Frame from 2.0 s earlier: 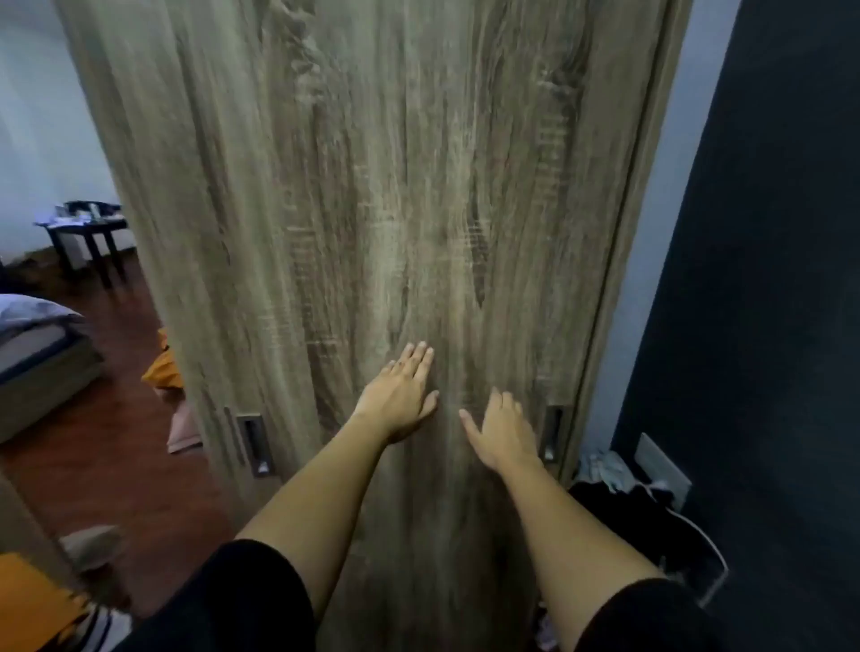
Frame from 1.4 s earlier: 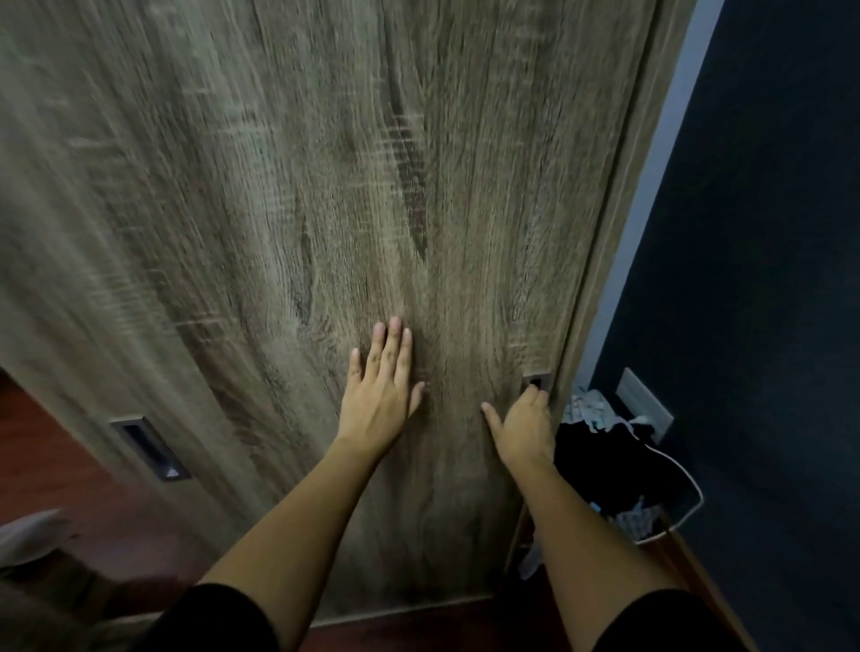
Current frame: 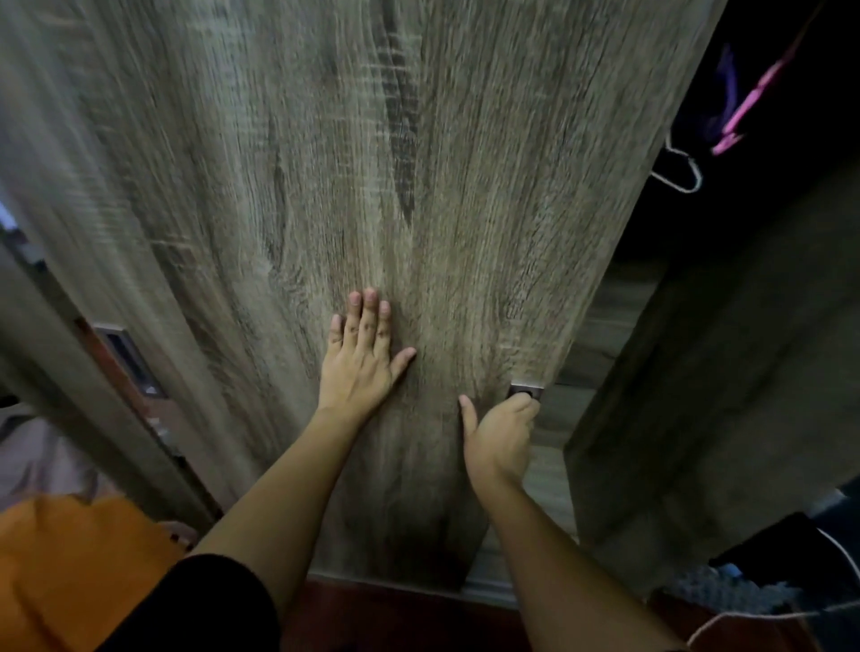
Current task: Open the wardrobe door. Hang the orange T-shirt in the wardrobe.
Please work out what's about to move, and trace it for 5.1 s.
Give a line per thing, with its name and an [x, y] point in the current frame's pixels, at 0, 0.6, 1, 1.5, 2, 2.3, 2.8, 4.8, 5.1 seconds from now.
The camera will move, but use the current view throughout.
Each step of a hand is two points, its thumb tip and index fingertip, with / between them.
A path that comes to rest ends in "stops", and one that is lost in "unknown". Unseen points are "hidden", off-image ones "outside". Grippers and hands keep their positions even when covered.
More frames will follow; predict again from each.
wooden sliding wardrobe door: [343, 229] [219, 244] [213, 246] [212, 256] stops
orange T-shirt: [74, 571] [74, 571] [74, 571] [74, 571] outside outside outside outside [539, 524]
left hand: [407, 345]/[375, 296] [264, 328]/[222, 281] [247, 326]/[202, 275] [141, 434]/[99, 383] outside outside outside unknown
right hand: [464, 394]/[508, 403] [334, 381]/[377, 387] [312, 384]/[355, 389] [248, 443]/[274, 416] outside/[50, 504] outside outside [329, 302]/[455, 281] [760, 211]/[802, 199]

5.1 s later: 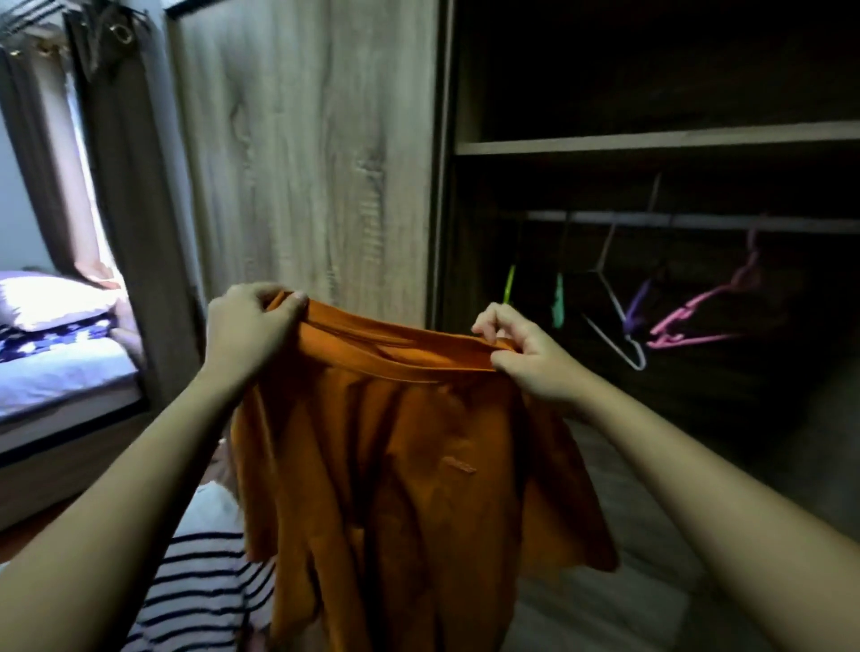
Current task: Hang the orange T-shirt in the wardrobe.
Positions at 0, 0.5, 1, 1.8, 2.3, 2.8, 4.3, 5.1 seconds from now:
orange T-shirt: [403, 484] [538, 462] [623, 418] [570, 453] [542, 512] [539, 537] [515, 530] [508, 532]
lime-green plastic hanger: [511, 280] [511, 280] [519, 262] [502, 296] [467, 374] [411, 402] [506, 377] [542, 389]
left hand: [313, 288]/[304, 302] [496, 318]/[471, 352] [524, 282]/[508, 280] [492, 330]/[500, 335] [431, 389]/[442, 383] [350, 405]/[370, 408] [527, 488]/[515, 457] [491, 404]/[494, 364]
right hand: [498, 363]/[491, 359] [635, 350]/[583, 340] [634, 373]/[586, 363] [609, 371]/[564, 361] [583, 411]/[543, 391] [586, 425]/[551, 397] [512, 333]/[527, 328] [555, 366]/[570, 365]

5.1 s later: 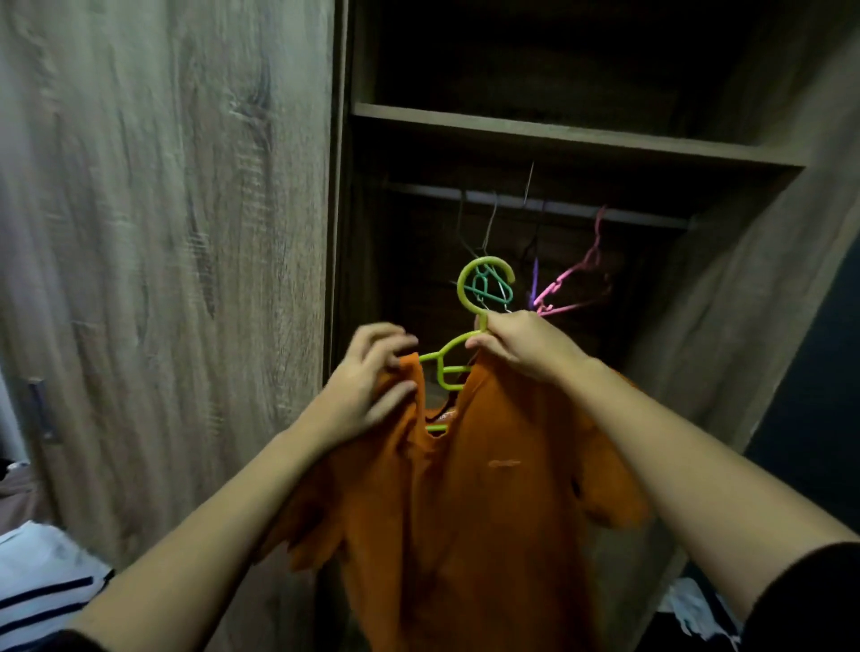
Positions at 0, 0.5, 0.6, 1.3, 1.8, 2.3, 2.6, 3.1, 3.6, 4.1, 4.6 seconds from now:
orange T-shirt: [464, 504] [415, 495] [411, 494] [396, 471] [398, 467] [420, 476] [400, 467] [330, 476] [404, 362] [428, 369] [415, 385]
lime-green plastic hanger: [460, 363] [436, 348] [415, 342] [408, 317] [419, 313] [440, 315] [429, 308] [392, 315] [405, 254] [418, 209] [416, 216]
left hand: [413, 383]/[412, 342] [370, 347]/[371, 347] [351, 345]/[359, 346] [315, 323]/[318, 330] [326, 319]/[331, 316] [322, 336]/[318, 326] [314, 324]/[310, 338] [338, 356]/[330, 360] [434, 335]/[408, 284] [444, 270]/[422, 237] [434, 276]/[414, 251]
right hand: [468, 340]/[477, 338] [485, 342]/[486, 352] [503, 343]/[501, 358] [524, 398]/[522, 361] [522, 331]/[507, 321] [520, 320]/[508, 324] [498, 324]/[504, 299] [371, 311]/[374, 334] [401, 278]/[409, 266] [415, 222]/[415, 222] [411, 233]/[415, 233]

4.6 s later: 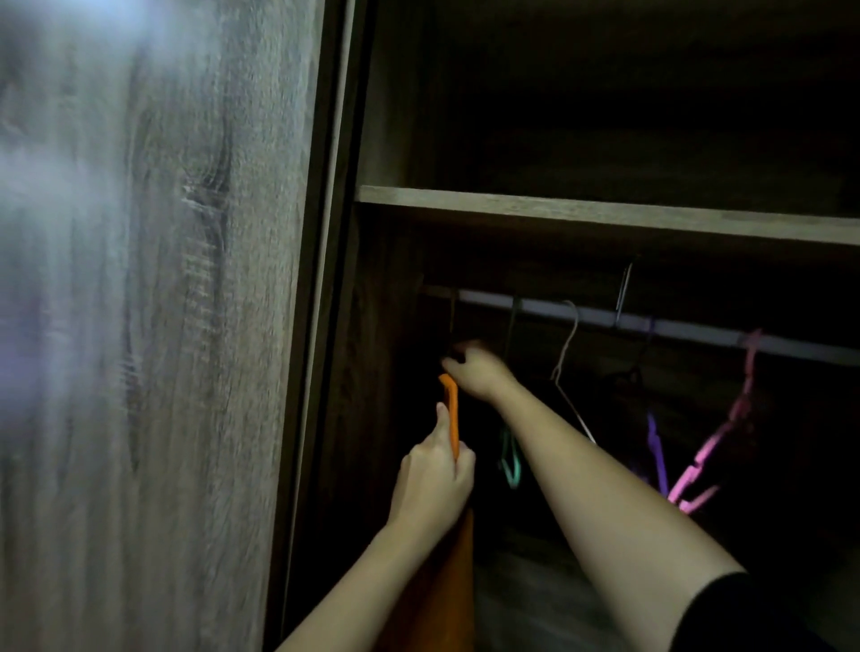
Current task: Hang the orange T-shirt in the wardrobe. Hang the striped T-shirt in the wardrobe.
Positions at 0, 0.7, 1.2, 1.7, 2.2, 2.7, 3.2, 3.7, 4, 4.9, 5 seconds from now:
orange T-shirt: [437, 591] [377, 629] stops
mint-green plastic hanger: [511, 454] [511, 454] [511, 454] [511, 454] [511, 454] [511, 454] [511, 454] [511, 454] [511, 454] [463, 426] [467, 414]
left hand: [469, 436]/[443, 389] [233, 581]/[229, 506] outside outside outside outside unknown
right hand: [444, 358]/[452, 356] [376, 432]/[375, 409] outside outside outside outside outside outside outside outside/[589, 616] outside/[607, 623]

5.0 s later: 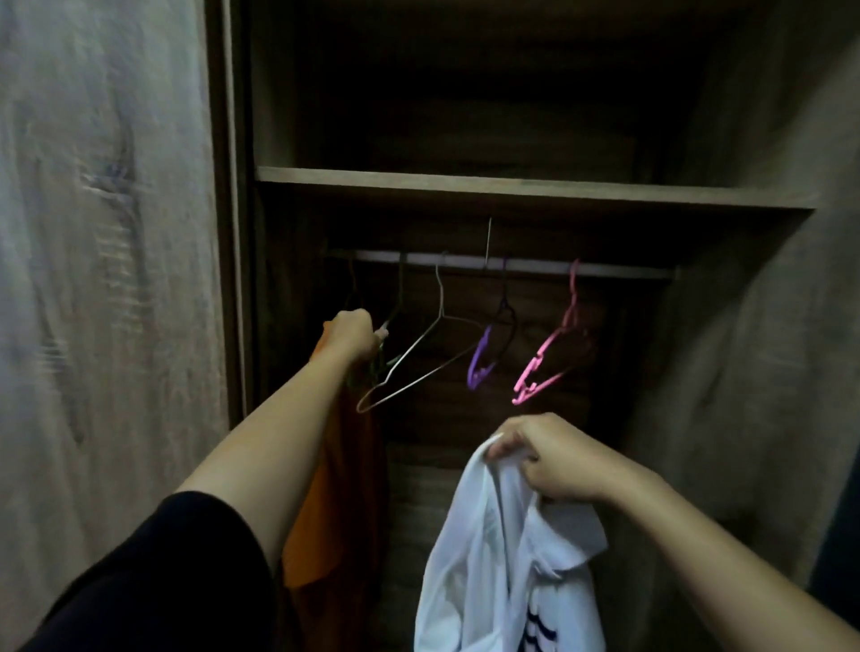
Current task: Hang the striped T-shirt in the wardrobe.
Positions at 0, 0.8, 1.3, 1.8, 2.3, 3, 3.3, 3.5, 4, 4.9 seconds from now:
white and navy striped T-shirt: [511, 565] [487, 607] outside outside outside outside outside outside outside outside
mint-green plastic hanger: [382, 350] [349, 379] [251, 556] [322, 559] [326, 515] [468, 516] [472, 506] [444, 484] [400, 486] [377, 474]
left hand: [385, 327]/[365, 332] [340, 393]/[337, 376] [134, 617]/[159, 609] [232, 619]/[261, 619] outside [220, 644]/[215, 628] [206, 588]/[205, 573] [293, 589]/[281, 566] [298, 526]/[292, 484] [237, 524]/[242, 507]
right hand: [533, 459]/[482, 454] [536, 462]/[484, 446] [513, 501]/[468, 466] [390, 483]/[353, 446] [357, 450]/[399, 439] [526, 479]/[561, 467] [532, 481]/[564, 474] [490, 467]/[521, 484] [451, 469]/[485, 495] [486, 469]/[478, 460]

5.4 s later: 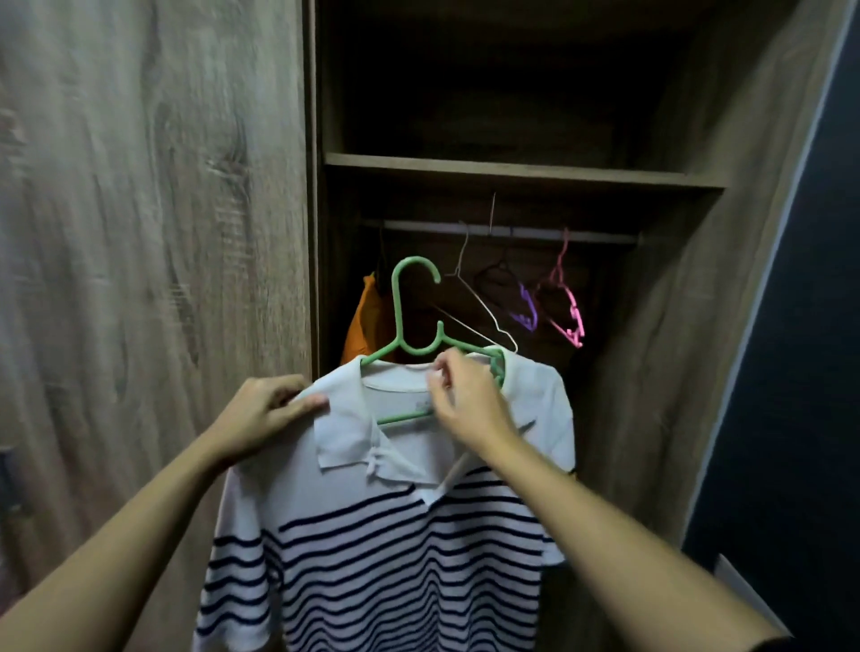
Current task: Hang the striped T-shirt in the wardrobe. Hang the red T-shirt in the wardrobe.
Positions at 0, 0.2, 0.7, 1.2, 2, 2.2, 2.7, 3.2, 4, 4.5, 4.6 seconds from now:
white and navy striped T-shirt: [403, 524] [387, 533] [360, 539] [382, 535] [385, 499] [415, 406] [432, 358] [433, 364] [316, 574] stops
mint-green plastic hanger: [419, 360] [415, 372] [381, 367] [410, 368] [401, 318] [407, 291] [420, 245] [420, 257] hidden hidden hidden
left hand: [327, 400]/[297, 415] [318, 406]/[292, 424] [271, 399]/[232, 414] [290, 410]/[253, 412] [397, 410]/[384, 347] [429, 381]/[411, 330] [449, 299]/[430, 265] [448, 315]/[430, 281] [245, 477]/[239, 453] outside outside
right hand: [434, 373]/[435, 369] [439, 357]/[451, 355] [460, 365]/[458, 374] [478, 363]/[471, 377] [390, 334]/[397, 344] [411, 312]/[410, 331] [419, 256]/[414, 265] [416, 272]/[413, 280] [296, 379]/[284, 375] outside outside

